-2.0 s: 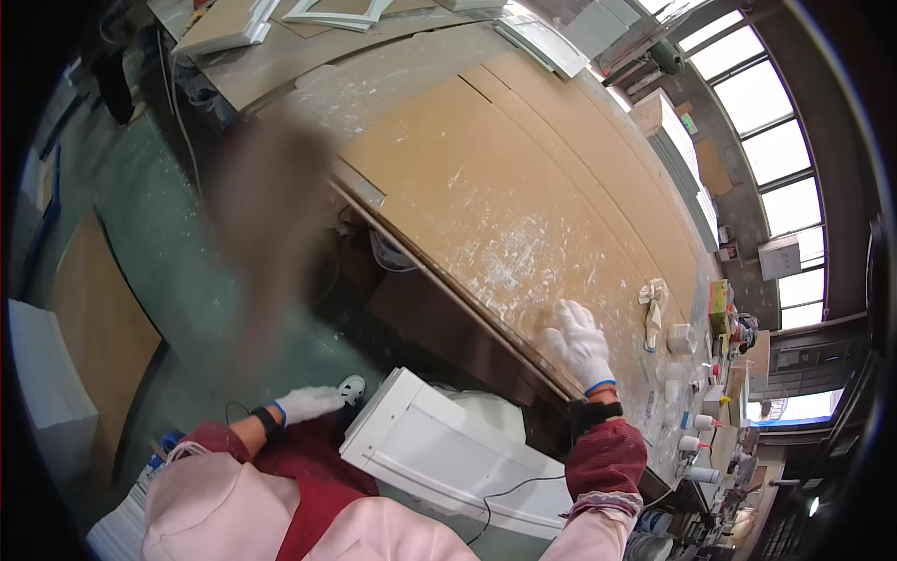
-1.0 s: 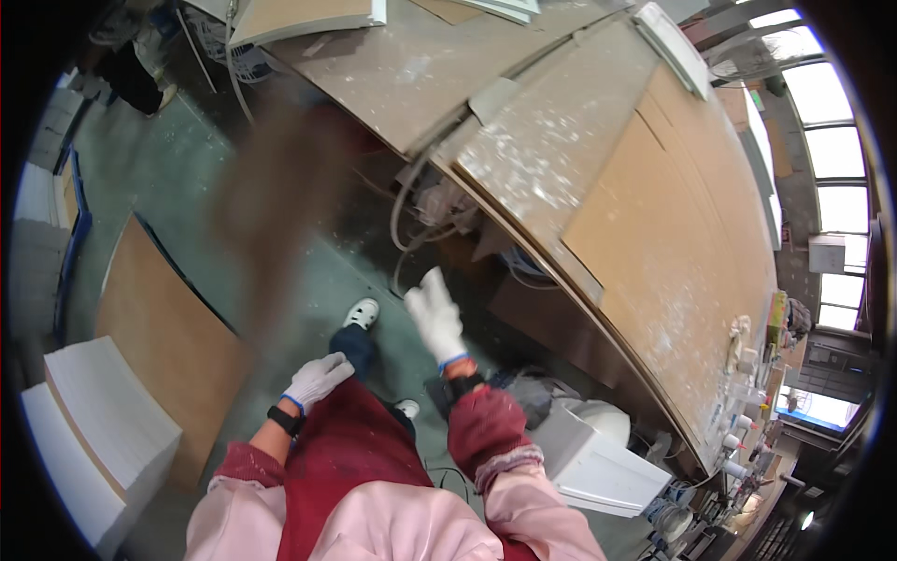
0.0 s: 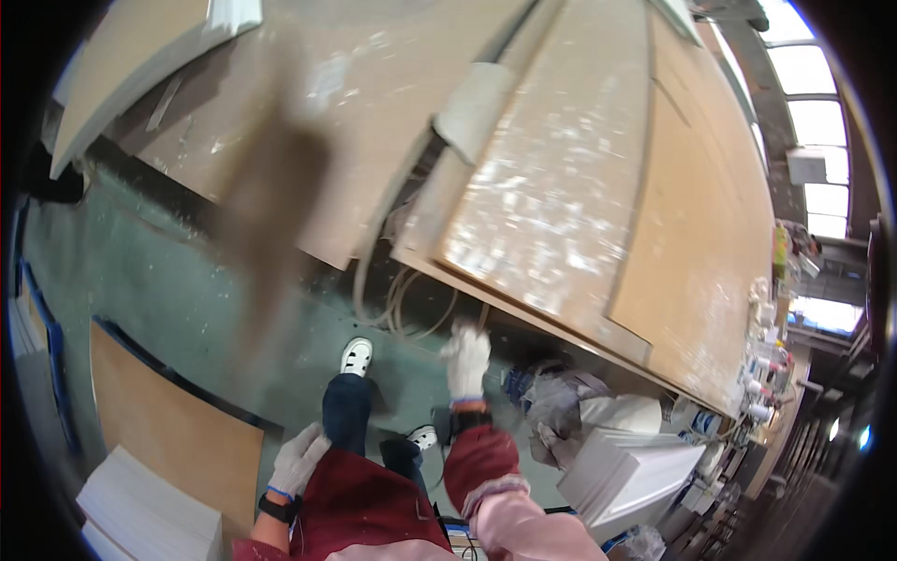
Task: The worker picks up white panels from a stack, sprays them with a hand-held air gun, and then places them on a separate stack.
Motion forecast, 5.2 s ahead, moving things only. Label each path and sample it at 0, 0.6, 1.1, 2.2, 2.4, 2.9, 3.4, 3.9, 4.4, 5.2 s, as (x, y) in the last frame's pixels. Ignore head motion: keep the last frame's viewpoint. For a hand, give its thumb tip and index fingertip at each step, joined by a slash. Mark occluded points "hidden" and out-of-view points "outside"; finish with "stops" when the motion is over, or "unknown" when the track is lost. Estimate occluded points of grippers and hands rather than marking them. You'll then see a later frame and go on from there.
yellow air gun with hose: hidden (547, 467) outside outside outside outside outside outside outside outside
white panel: (648, 477) (648, 477) (648, 477) (646, 466) (641, 465) (634, 501) hidden outside outside outside
left hand: (321, 443)/(316, 432) (502, 523)/(492, 534) outside (596, 447)/(590, 430) (592, 443)/(584, 430) (581, 478)/(585, 467) unknown
right hand: (458, 324)/(451, 324) outside/(481, 532) outside outside/(567, 560) outside/(565, 560) outside outside outside outside outside

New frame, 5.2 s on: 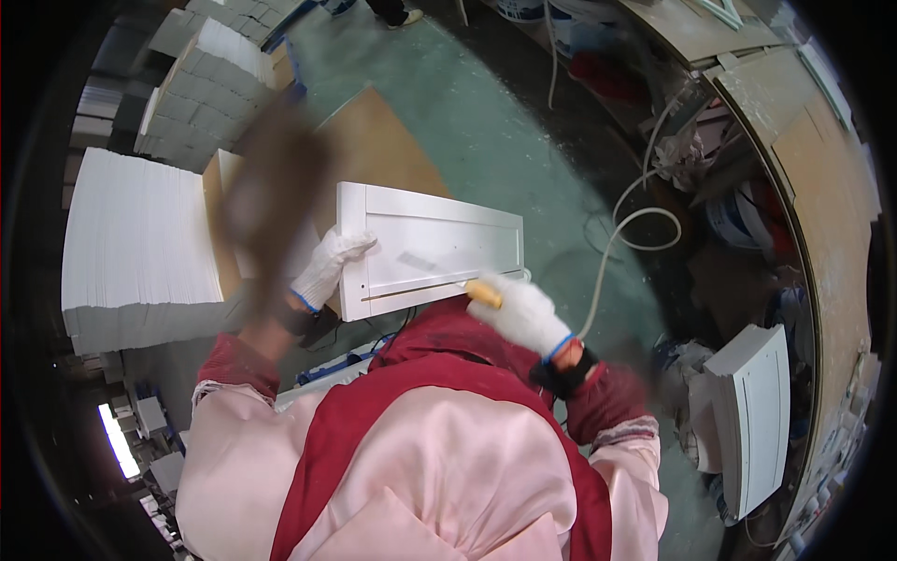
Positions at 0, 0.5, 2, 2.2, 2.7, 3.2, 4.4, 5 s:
yellow air gun with hose: (482, 292) (531, 282) (585, 380) (591, 373) (602, 372) (624, 356) (609, 390) (614, 399)
white panel: (428, 245) (429, 249) (629, 263) (802, 278) (848, 266) (855, 279) (862, 291) (862, 291)
white panel: (760, 414) (760, 414) (760, 414) (760, 414) (760, 414) (760, 414) (756, 427) (771, 379)
left hand: (367, 236)/(372, 227) (362, 250)/(363, 236) (401, 149)/(408, 118) (557, 60)/(575, 67) (821, 170)/(819, 177) (843, 199)/(839, 202) (741, 346)/(734, 339) (739, 203)/(738, 211)
right hand: (483, 302)/(490, 285) (523, 299)/(528, 291) (569, 382)/(576, 373) (579, 372)/(584, 364) (599, 359)/(601, 355) (625, 344)/(624, 342) (603, 374)/(607, 369) (601, 384)/(610, 378)

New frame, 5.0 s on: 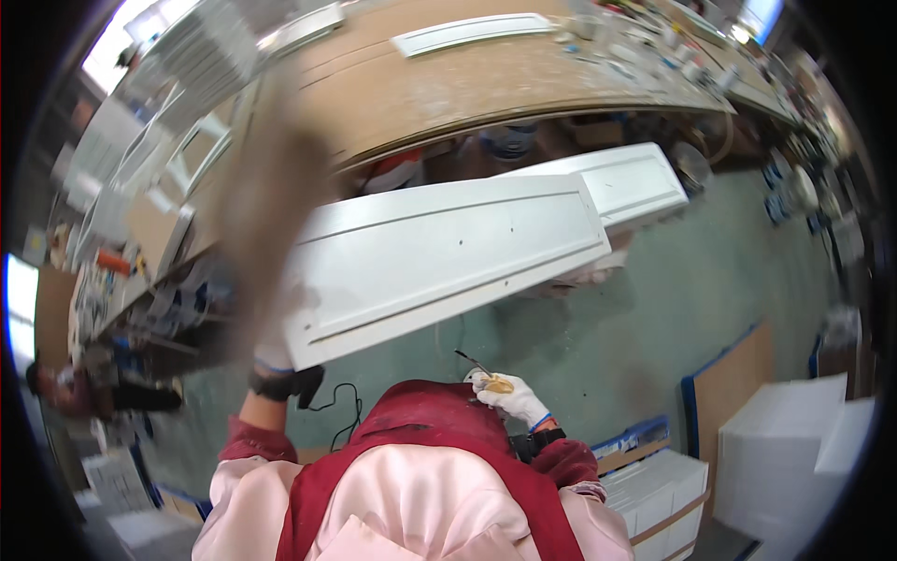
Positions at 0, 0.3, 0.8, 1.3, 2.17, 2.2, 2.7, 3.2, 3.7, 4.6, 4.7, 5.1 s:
yellow air gun with hose: (496, 384) (451, 391) (354, 362) (367, 385) (425, 424) (420, 416) (426, 399) (490, 374) (481, 355) (463, 354) (463, 346) (491, 342)
white panel: (442, 259) (223, 364) (232, 427) (260, 449) (343, 459) (343, 459) (350, 444) (289, 392) (355, 108) (474, 28) (470, 27) (460, 26)
white panel: (628, 182) (628, 182) (628, 182) (628, 182) (628, 182) (628, 182) (628, 182) (628, 182) (628, 182) (628, 182) (628, 182) (574, 195)
left hand: (286, 284)/(297, 280) (167, 445)/(172, 440) (223, 482)/(226, 475) (253, 499)/(257, 495) (339, 512)/(348, 497) (340, 511)/(348, 497) (342, 498)/(348, 486) (245, 468)/(236, 451) (205, 216)/(220, 199) (393, 42)/(394, 46) (392, 45)/(393, 52) (472, 230)/(466, 247)
right hand: (475, 397)/(474, 386) (435, 412)/(423, 394) (356, 378)/(361, 368) (371, 399)/(368, 391) (429, 423)/(421, 421) (429, 414)/(423, 411) (436, 407)/(433, 404) (492, 385)/(492, 377) (475, 366)/(471, 360) (446, 356)/(455, 362) (448, 346)/(454, 351) (477, 350)/(479, 344)

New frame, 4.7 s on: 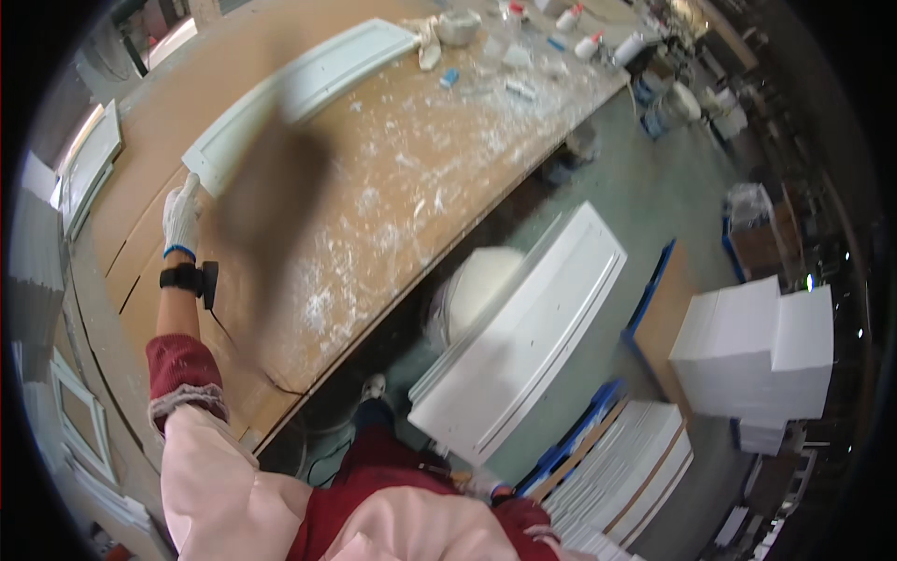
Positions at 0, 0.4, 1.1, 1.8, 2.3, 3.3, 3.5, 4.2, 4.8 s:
yellow air gun with hose: (460, 477) (475, 451) (495, 465) outside (397, 557) (441, 545) (435, 532) (455, 460) (469, 444)
white panel: (294, 87) (281, 107) stops
white panel: (526, 337) (527, 337) (496, 382) outside outside outside outside outside (256, 119)
left hand: (191, 180)/(197, 185) (446, 441)/(443, 450) (437, 481)/(436, 454) outside outside outside outside outside (144, 258)/(151, 246)
right hand: (451, 488)/(453, 480) (469, 467)/(464, 456) (492, 479)/(484, 468) outside (410, 560)/(403, 552) (447, 544)/(441, 539) (444, 534)/(439, 527) (465, 473)/(459, 460) (458, 455)/(458, 444)

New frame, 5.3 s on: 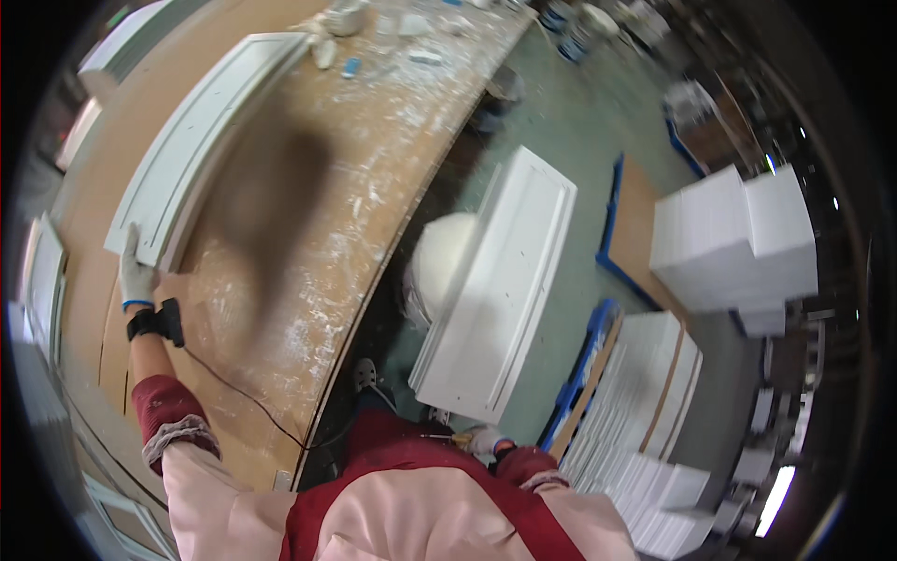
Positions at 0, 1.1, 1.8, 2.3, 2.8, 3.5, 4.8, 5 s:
yellow air gun with hose: (461, 439) (499, 447) (491, 467) (491, 456) (500, 460) outside (465, 497) (480, 512)
white panel: (189, 140) (219, 128) stops
white panel: (505, 288) (509, 292) (501, 299) (499, 299) (543, 412) outside outside outside
left hand: (151, 236)/(142, 220) (422, 368)/(417, 365) (411, 364)/(406, 363) (395, 372)/(395, 365) (398, 466)/(396, 453) outside outside outside
right hand: (456, 452)/(457, 439) (503, 459)/(499, 444) (491, 482)/(488, 471) (494, 469)/(490, 461) (496, 475)/(487, 464) outside (482, 503)/(475, 497) (498, 517)/(488, 514)

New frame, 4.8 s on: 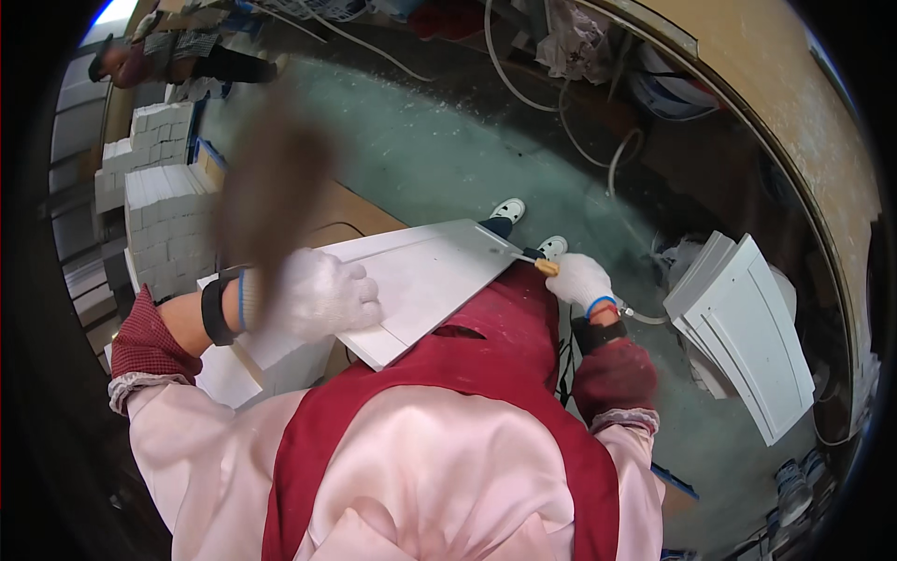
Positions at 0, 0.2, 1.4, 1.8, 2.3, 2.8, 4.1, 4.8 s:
yellow air gun with hose: (545, 266) (533, 285) (603, 295) (605, 306) (590, 289) (594, 285) (581, 330) (580, 344)
left hand: (336, 315)/(359, 310) (338, 304)/(366, 299) outside unknown
right hand: (535, 288)/(537, 280) (523, 312)/(520, 295) (588, 293)/(592, 282) (597, 295)/(599, 294) (590, 269)/(576, 279) (589, 266)/(579, 271) (573, 322)/(582, 315) (565, 335)/(575, 326)

